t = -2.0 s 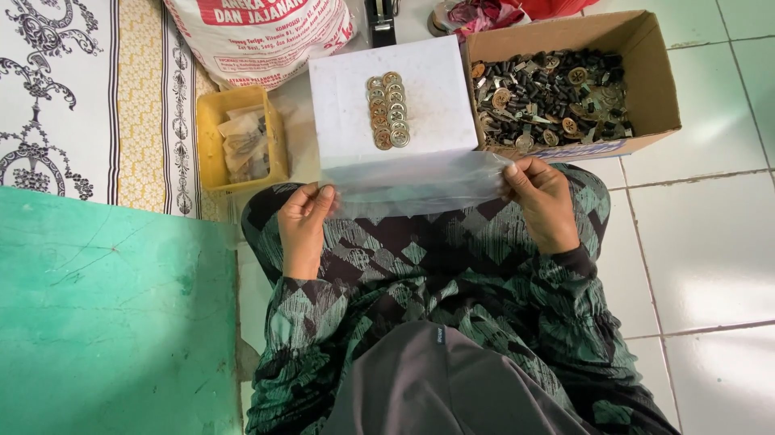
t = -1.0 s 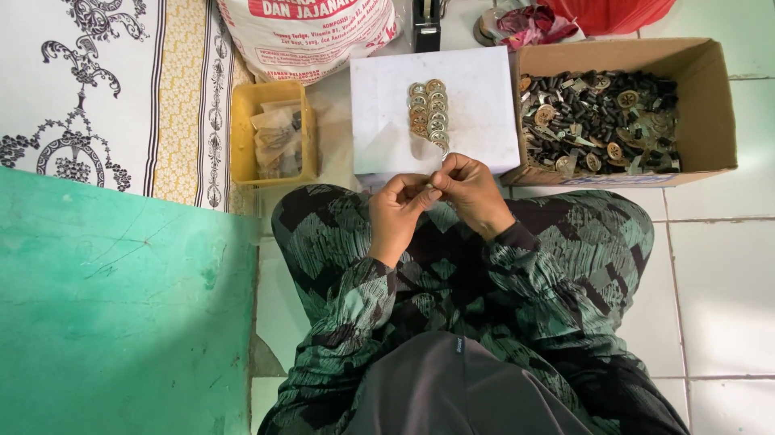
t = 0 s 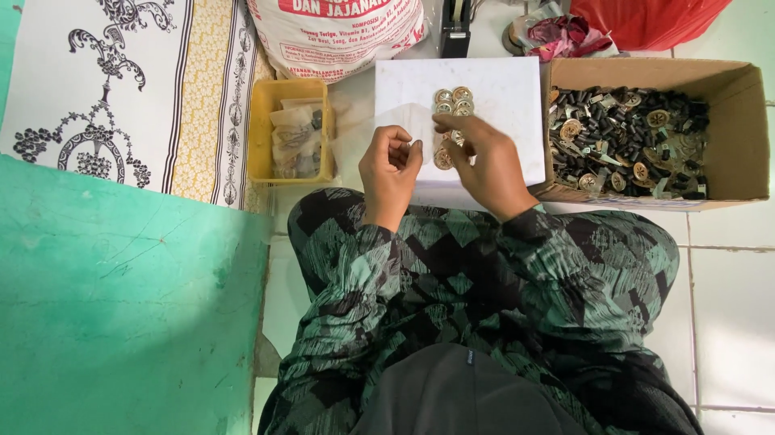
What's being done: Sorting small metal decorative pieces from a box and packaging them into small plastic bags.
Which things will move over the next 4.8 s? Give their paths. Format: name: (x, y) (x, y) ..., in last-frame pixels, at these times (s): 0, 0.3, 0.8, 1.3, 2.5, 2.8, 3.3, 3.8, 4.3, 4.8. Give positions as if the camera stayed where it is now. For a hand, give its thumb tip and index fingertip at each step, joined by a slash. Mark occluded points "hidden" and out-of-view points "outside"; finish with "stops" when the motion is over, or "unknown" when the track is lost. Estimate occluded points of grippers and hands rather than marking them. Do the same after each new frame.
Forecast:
clear plastic bag: (406, 127) (402, 129) (410, 120) (410, 114) (417, 75) (422, 75) (430, 92) (445, 70) (456, 58) (446, 100)
silver metal disc ornament: (461, 155) (461, 155) (467, 148) (430, 107) hidden hidden hidden hidden hidden hidden
gold metal disc ornament: (443, 160) (443, 160) (443, 160) (443, 160) (450, 152) (454, 130) hidden hidden hidden hidden
left hand: (414, 142)/(409, 139) (407, 129)/(412, 126) (416, 129)/(411, 116) (417, 122)/(413, 108) (407, 63)/(403, 35) (412, 63)/(413, 37) (419, 59)/(428, 32) (363, 63)/(392, 42) (354, 126)/(417, 120) (382, 122)/(358, 105)
right hand: (449, 140)/(435, 119) (464, 152)/(464, 133) (463, 156)/(472, 142) (427, 113)/(429, 92) (453, 157)/(447, 138) (459, 138)/(462, 128) (445, 67)/(444, 55) (449, 33)/(471, 21) outside (500, 58)/(509, 61)

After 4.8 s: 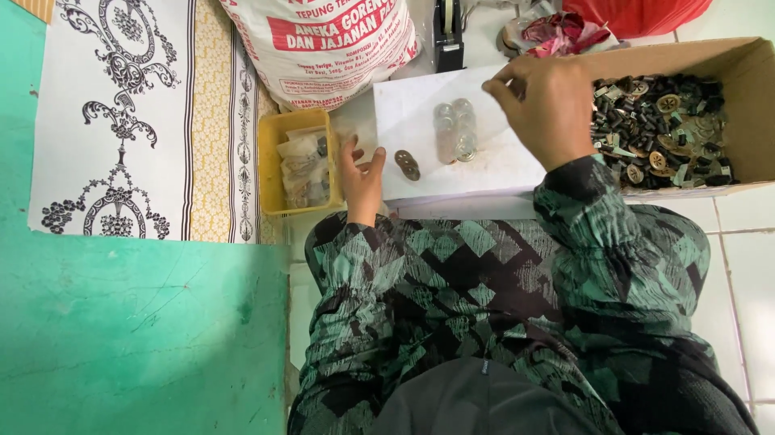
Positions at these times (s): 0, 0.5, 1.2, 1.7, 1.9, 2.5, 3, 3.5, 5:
clear plastic bag: (442, 127) (420, 129) (418, 130) (423, 120) (426, 126) (422, 154) (408, 152) (457, 119) (455, 133)
silver metal disc ornament: (462, 148) (462, 148) (462, 148) (470, 147) (475, 128) (430, 158) hidden hidden hidden
left hand: (381, 152)/(356, 136) (417, 118)/(398, 76) (411, 114)/(413, 114) (418, 119)/(426, 116) (417, 110)/(430, 115) (417, 125)/(424, 119) (334, 158)/(355, 148) (402, 169)/(403, 146) (399, 161)/(392, 142)
right hand: (492, 81)/(502, 83) (440, 110)/(417, 98) (464, 98)/(462, 91) (470, 157)/(475, 137) (475, 137)/(482, 118) (426, 129)/(433, 111) (392, 125)/(393, 118) (518, 66)/(531, 67) (527, 110)/(524, 109)

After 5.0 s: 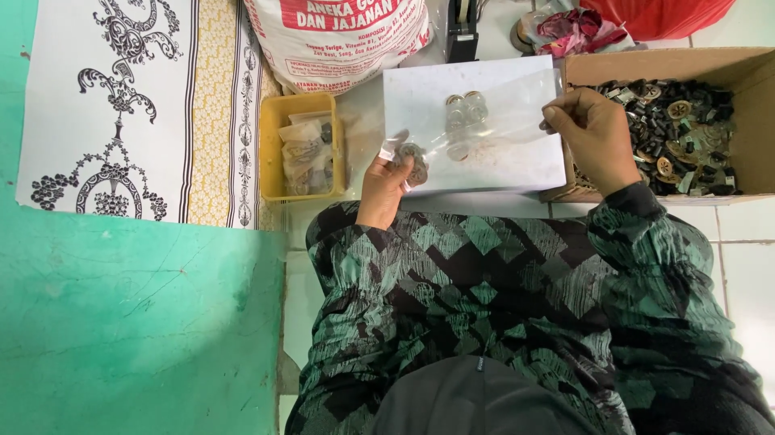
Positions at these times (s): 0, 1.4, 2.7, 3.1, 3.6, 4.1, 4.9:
clear plastic bag: (472, 130) (452, 132) (435, 152) (443, 144) (450, 146) (483, 120) (472, 152)
left hand: (412, 156)/(405, 136) (447, 113)/(457, 115) (439, 120)/(437, 110) (372, 147)/(392, 140) (377, 148)/(405, 143) (408, 153)/(414, 144) (408, 163)/(385, 142)
right hand: (551, 112)/(547, 111) (471, 133)/(476, 114) (452, 119)/(459, 118) (441, 80)/(443, 91) (448, 99)/(450, 98) (562, 80)/(562, 71) (529, 153)/(531, 151)

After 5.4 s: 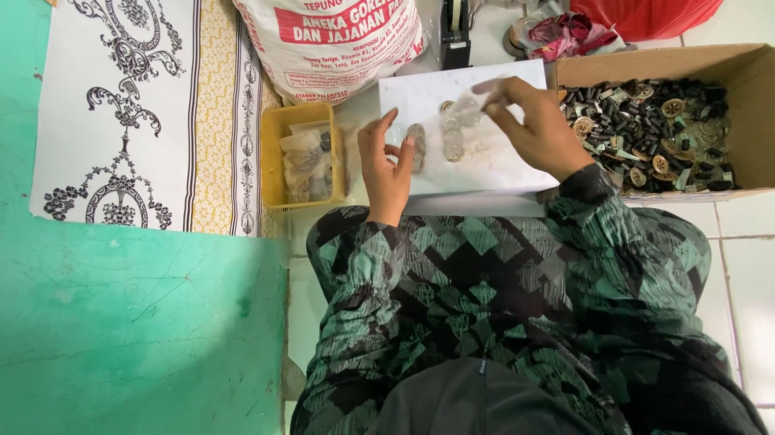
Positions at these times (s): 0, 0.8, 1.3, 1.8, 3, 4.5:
clear plastic bag: (448, 127) (433, 140) (437, 118) (438, 125) (445, 134) (438, 138)
pale gold metal disc ornament: (453, 151) (453, 151) (464, 145) (486, 60) hidden hidden
left hand: (411, 142)/(398, 112) (426, 113)/(431, 109) (427, 108)/(441, 107) (426, 113)/(440, 112) (439, 107)/(437, 107) (437, 117)/(445, 118)
right hand: (490, 109)/(491, 105) (469, 124)/(465, 102) (463, 158)/(463, 131) (479, 59)/(489, 36) (478, 127)/(471, 104) (447, 93)/(450, 94)

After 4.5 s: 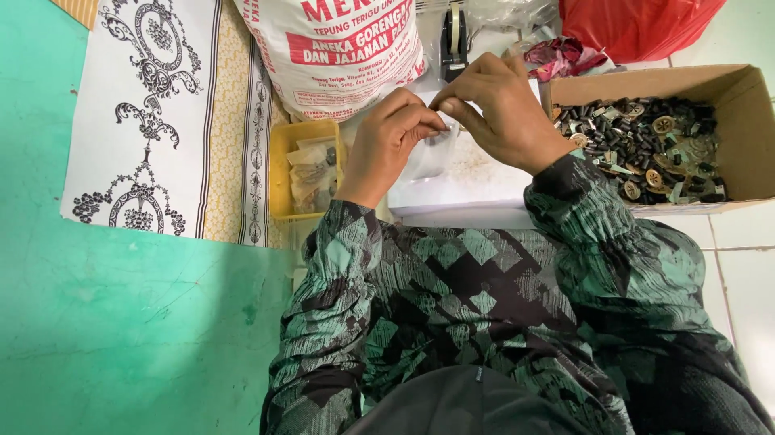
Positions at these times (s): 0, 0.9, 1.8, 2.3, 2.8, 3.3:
clear plastic bag: (434, 147) (458, 120) (455, 138) (459, 151) (437, 162) (426, 156)
left hand: (432, 128)/(439, 129) (406, 178)/(406, 158) (408, 179)/(401, 149) (386, 159)/(400, 153) (413, 160)/(382, 126) (429, 133)/(427, 126)
right hand: (441, 106)/(444, 107) (530, 81)/(541, 81) (514, 120)/(515, 119) (519, 124)/(513, 120) (451, 128)/(450, 133) (449, 110)/(441, 94)

